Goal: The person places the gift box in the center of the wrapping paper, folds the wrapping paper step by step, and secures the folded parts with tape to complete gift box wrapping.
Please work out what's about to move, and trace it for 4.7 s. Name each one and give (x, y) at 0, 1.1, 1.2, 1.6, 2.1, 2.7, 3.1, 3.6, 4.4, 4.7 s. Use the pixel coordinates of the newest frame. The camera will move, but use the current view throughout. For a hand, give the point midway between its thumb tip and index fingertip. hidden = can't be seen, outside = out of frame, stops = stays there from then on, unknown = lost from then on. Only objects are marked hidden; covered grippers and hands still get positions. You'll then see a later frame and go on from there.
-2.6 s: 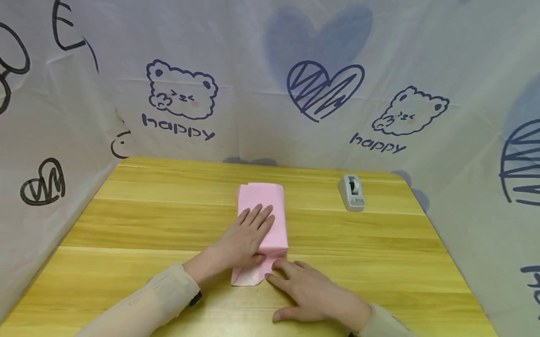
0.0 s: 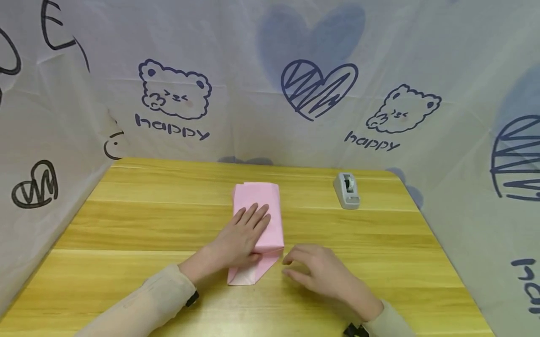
left hand: (265, 232) (264, 230) (264, 231) (249, 239) (233, 248) (242, 251) (253, 241) (258, 234) (256, 238) (254, 240)
right hand: (280, 261) (269, 228) stops

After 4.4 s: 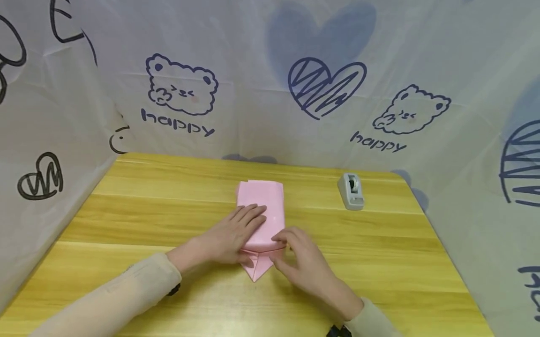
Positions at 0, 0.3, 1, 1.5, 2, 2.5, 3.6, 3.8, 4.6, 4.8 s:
right hand: (271, 245) (260, 258) (255, 255) (258, 259) (252, 280) stops

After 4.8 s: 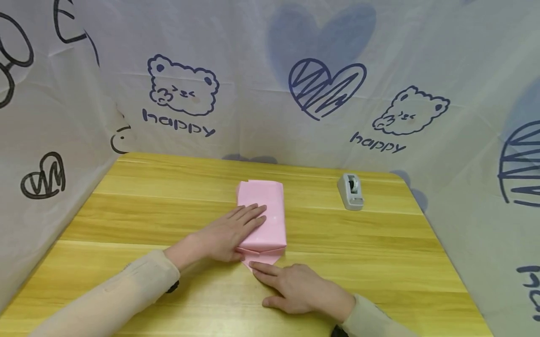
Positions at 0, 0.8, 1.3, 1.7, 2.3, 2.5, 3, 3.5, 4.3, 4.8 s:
right hand: (257, 281) (261, 284) (275, 242) (266, 229) unknown

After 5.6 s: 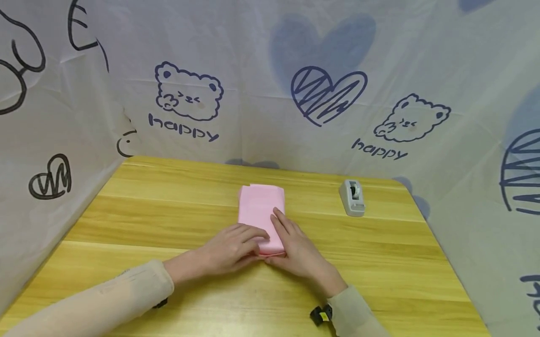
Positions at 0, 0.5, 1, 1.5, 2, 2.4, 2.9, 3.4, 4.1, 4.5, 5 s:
left hand: (259, 251) (258, 245) (257, 233) (257, 231) unknown
right hand: (267, 233) (267, 232) (267, 232) (267, 231) (323, 204) (358, 199) (354, 200) (353, 200) (356, 197) (358, 205) (356, 207)

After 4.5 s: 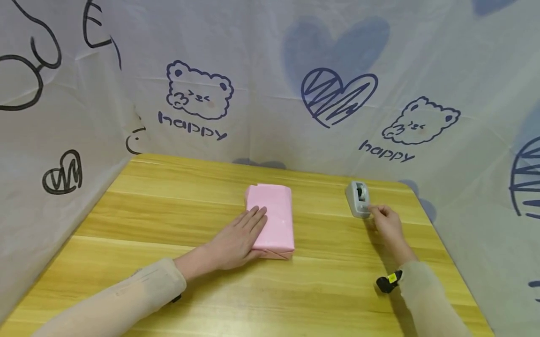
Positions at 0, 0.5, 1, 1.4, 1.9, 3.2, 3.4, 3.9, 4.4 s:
strip of clear tape: (366, 207) (365, 211) (365, 216) (364, 218) (365, 218) (270, 246) stops
right hand: (364, 206) (363, 209) (360, 216) (359, 217) (359, 217) (270, 246) stops

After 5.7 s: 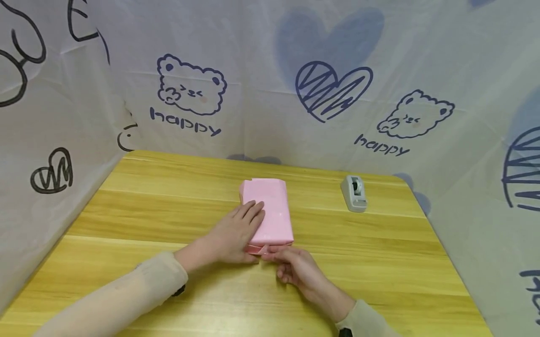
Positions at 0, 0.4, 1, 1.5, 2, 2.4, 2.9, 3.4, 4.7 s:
gift box in pink wrapping paper: (267, 215) (266, 215) (266, 215) (266, 214) (266, 216) (266, 216) (268, 206) (277, 201) (278, 208)
left hand: (261, 231) (263, 226) (263, 226) (264, 226) (259, 204) (252, 202) (254, 196) (256, 186) (259, 188)
right hand: (268, 248) (272, 252) (272, 237) (271, 236) (285, 208) (285, 204) (286, 200) (298, 190) (297, 193)

